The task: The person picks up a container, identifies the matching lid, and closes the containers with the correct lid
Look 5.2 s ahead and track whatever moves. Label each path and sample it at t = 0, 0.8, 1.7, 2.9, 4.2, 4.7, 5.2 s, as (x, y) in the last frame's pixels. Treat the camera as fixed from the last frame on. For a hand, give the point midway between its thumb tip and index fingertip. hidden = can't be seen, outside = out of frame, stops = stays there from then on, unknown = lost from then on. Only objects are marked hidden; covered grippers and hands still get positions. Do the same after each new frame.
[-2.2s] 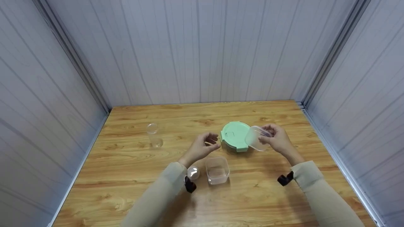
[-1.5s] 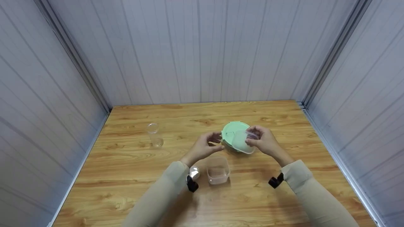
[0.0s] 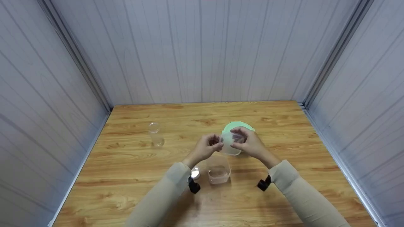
translucent square lid: (232, 143) (225, 143) (221, 151) (219, 166) (220, 166) (220, 163) (220, 163)
left hand: (221, 143) (216, 143) (214, 147) (213, 168) (213, 168) (215, 160) (216, 160)
right hand: (228, 137) (225, 143) (223, 150) (220, 165) (221, 165) (221, 159) (221, 160)

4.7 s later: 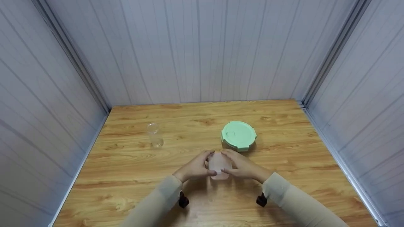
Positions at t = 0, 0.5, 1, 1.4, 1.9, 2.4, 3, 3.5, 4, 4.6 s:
left hand: (214, 160) (215, 160) (215, 161) (213, 152) (212, 147) (213, 149) (214, 149) (212, 149) (210, 152) (214, 162)
right hand: (220, 159) (220, 160) (220, 160) (219, 154) (221, 150) (222, 152) (222, 152) (224, 152) (226, 155) (227, 161)

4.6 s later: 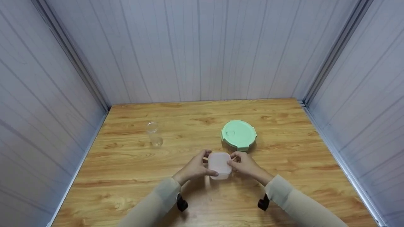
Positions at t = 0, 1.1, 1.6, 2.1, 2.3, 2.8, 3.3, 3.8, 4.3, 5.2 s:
translucent square lid: (220, 163) (216, 153) (214, 144) (210, 137) (208, 136) (206, 133) (203, 135) stops
clear square container: (220, 169) (216, 159) (214, 150) (210, 143) (208, 141) (206, 139) (204, 140) stops
left hand: (214, 162) (209, 153) (206, 145) (202, 138) (200, 136) (198, 135) (197, 136) (197, 137) (197, 137) (186, 142)
right hand: (227, 160) (222, 152) (220, 144) (216, 137) (214, 136) (211, 135) (209, 134) stops

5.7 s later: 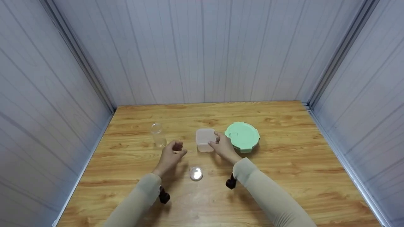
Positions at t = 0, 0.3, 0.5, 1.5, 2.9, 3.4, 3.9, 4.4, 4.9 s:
left hand: (183, 146) (178, 147) (172, 147) (157, 143) (155, 134) (157, 133) (157, 133) (155, 133) (160, 136)

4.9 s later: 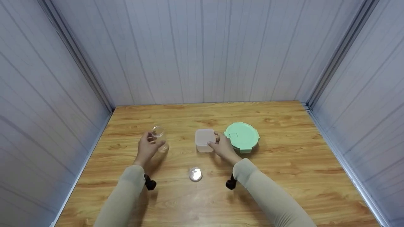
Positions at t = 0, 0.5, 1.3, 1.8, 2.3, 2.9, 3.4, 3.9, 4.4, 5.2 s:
clear cylindrical jar: (160, 139) (165, 142) (173, 145) (182, 146) (192, 146) (202, 151) (211, 156) (217, 161) (220, 165) (223, 172)
left hand: (159, 136) (164, 139) (171, 142) (180, 143) (190, 145) (201, 149) (211, 154) (216, 158) (219, 162) (223, 169)
right hand: (209, 136) (209, 135) (210, 136) (211, 136) (216, 139) (219, 146) (219, 152) (220, 156) (222, 161) (225, 168)

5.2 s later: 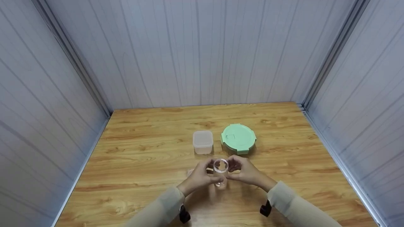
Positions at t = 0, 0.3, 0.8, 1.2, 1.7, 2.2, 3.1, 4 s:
left hand: (220, 170) (220, 171) (219, 175) (220, 175) (218, 175) (204, 168) (193, 171) (195, 176)

